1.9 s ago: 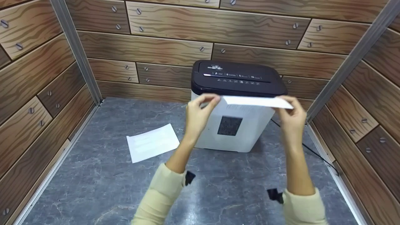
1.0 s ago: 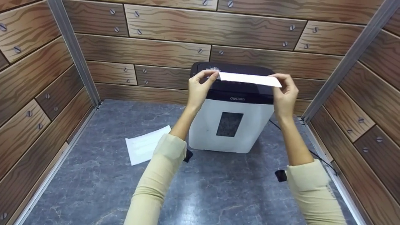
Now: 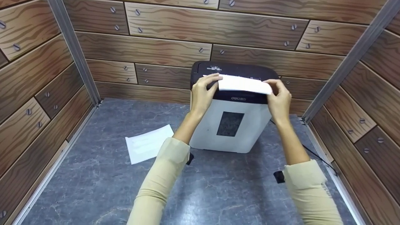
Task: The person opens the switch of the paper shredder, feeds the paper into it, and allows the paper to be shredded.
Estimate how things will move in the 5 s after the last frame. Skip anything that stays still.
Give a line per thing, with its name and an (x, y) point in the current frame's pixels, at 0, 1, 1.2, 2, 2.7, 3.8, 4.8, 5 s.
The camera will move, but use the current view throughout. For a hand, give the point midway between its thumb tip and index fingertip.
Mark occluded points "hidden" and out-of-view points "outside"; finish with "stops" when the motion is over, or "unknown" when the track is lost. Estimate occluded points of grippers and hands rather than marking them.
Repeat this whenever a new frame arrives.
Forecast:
white paper sheet: (244, 84) (236, 79) (236, 79) (236, 79) (236, 79) hidden hidden hidden
left hand: (225, 84) (219, 93) (220, 94) stops
right hand: (269, 88) (268, 97) (267, 98) (267, 99) (266, 99) stops

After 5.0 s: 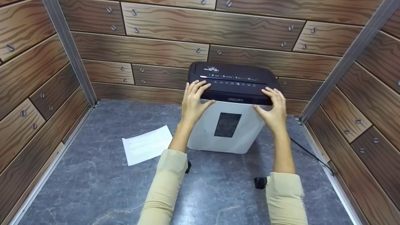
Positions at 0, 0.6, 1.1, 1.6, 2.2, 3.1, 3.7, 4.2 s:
white paper sheet: (148, 145) (148, 145) (148, 145) (148, 145) (148, 145) (170, 151) (181, 161) (192, 169)
left hand: (218, 97) (218, 97) (218, 97) (213, 101) (185, 145) (191, 178) (185, 170) (179, 164)
right hand: (262, 102) (262, 102) (262, 102) (264, 105) (225, 145) (197, 170) (197, 180) (205, 187)

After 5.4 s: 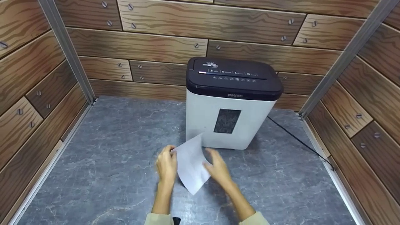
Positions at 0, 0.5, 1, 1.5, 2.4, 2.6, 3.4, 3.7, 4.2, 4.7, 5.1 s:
white paper sheet: (191, 164) (204, 156) (211, 151) (213, 154) (217, 146) (220, 141) (241, 92) (249, 78) (245, 86) (248, 84) (248, 90)
left hand: (182, 152) (198, 142) (201, 142) (202, 144) (207, 138) (209, 132) (223, 84) (226, 76) (222, 87) (223, 82) (224, 81)
right hand: (211, 158) (228, 145) (238, 142) (241, 143) (247, 140) (251, 134) (281, 87) (285, 79) (273, 88) (276, 85) (274, 92)

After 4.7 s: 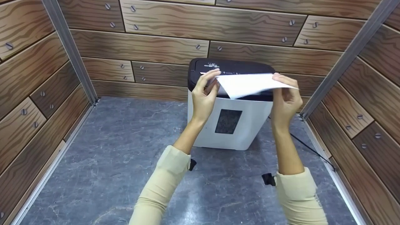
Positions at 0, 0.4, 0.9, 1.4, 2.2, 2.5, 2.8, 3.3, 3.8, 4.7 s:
white paper sheet: (249, 84) (250, 90) (243, 78) (243, 77) (240, 77) (238, 77) (236, 78) (235, 72) (235, 72) hidden
right hand: (277, 85) (275, 92) (271, 84) (267, 83) (267, 84) (265, 85) (263, 86) (260, 92) stops

